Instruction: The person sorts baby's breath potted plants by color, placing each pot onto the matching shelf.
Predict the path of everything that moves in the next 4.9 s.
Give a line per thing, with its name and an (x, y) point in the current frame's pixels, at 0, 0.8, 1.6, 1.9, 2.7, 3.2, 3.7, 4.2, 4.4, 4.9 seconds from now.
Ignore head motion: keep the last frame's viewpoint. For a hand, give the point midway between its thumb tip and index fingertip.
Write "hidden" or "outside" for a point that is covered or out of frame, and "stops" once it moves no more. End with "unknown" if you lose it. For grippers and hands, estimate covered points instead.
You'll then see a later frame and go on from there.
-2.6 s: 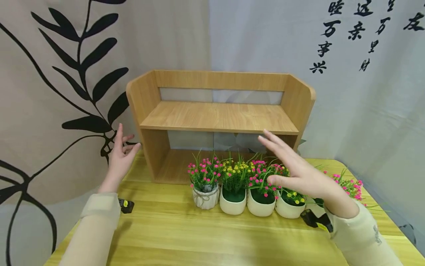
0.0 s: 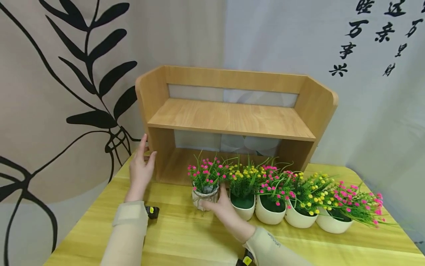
pink flowers in white textured pot with twine: (206, 189) (204, 188) (198, 182) (198, 176) (200, 150) (194, 123) (187, 102) (184, 98) (182, 97) (180, 95)
right hand: (207, 188) (199, 187) (193, 181) (193, 173) (194, 148) (188, 123) (178, 104) (175, 100) (173, 99) (172, 96)

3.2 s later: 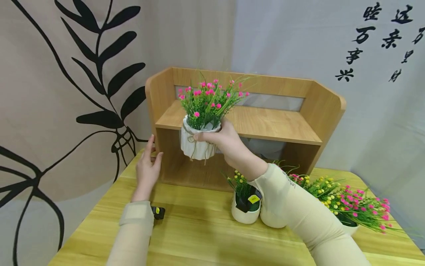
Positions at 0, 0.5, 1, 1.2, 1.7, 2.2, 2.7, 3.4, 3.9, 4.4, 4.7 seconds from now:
pink flowers in white textured pot with twine: (202, 124) (195, 104) (191, 100) (190, 99) (187, 97) (183, 95) stops
right hand: (197, 124) (187, 105) (183, 101) (182, 100) (180, 98) (179, 94) (190, 94) (216, 156) (235, 221) (255, 215) (253, 211)

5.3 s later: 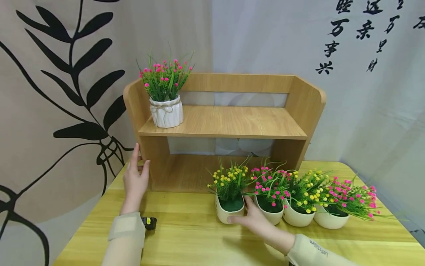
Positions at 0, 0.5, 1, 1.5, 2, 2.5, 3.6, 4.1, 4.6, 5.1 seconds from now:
yellow flowers in cream Life pot: (230, 198) (219, 198) (212, 198) (211, 197) (208, 197) (205, 187) (199, 174) (193, 180) (190, 184) (190, 180)
right hand: (231, 205) (217, 199) (214, 198) (211, 199) (210, 201) (207, 189) (204, 176) (197, 183) (194, 186) (191, 183)

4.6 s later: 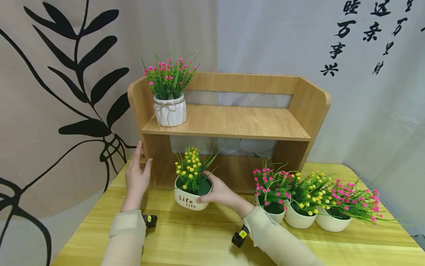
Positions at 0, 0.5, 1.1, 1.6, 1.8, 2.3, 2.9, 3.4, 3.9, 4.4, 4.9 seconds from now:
yellow flowers in cream Life pot: (193, 183) (192, 179) (191, 179) (190, 176) (189, 174) (191, 168) (191, 165) stops
right hand: (196, 185) (193, 182) (192, 178) (190, 176) (190, 175) (195, 169) (196, 166) (201, 166) (203, 194) (231, 220) (260, 223)

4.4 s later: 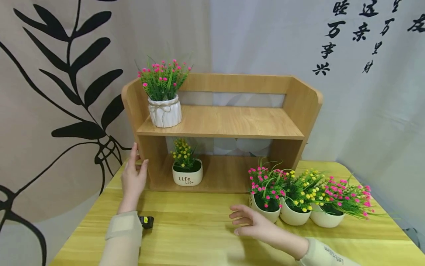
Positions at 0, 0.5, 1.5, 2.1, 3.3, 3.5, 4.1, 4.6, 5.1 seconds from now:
pink flowers in cream Life pot: (266, 197) (266, 197) (266, 197) (253, 197) (250, 197) (249, 196) (248, 197) (247, 198) (245, 198)
right hand: (228, 219) (256, 221) (266, 210) (250, 200) (244, 202) stops

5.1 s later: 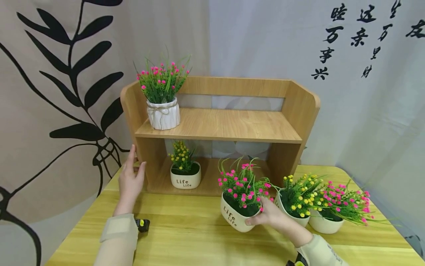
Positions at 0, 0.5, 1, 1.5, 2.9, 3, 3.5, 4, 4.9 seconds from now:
pink flowers in cream Life pot: (242, 201) (238, 197) (241, 188) (244, 175) (240, 129) (240, 125) (233, 121) (228, 121) (222, 113)
right hand: (242, 208) (240, 208) (241, 200) (246, 191) (244, 139) (244, 135) (238, 128) (232, 125) (229, 116)

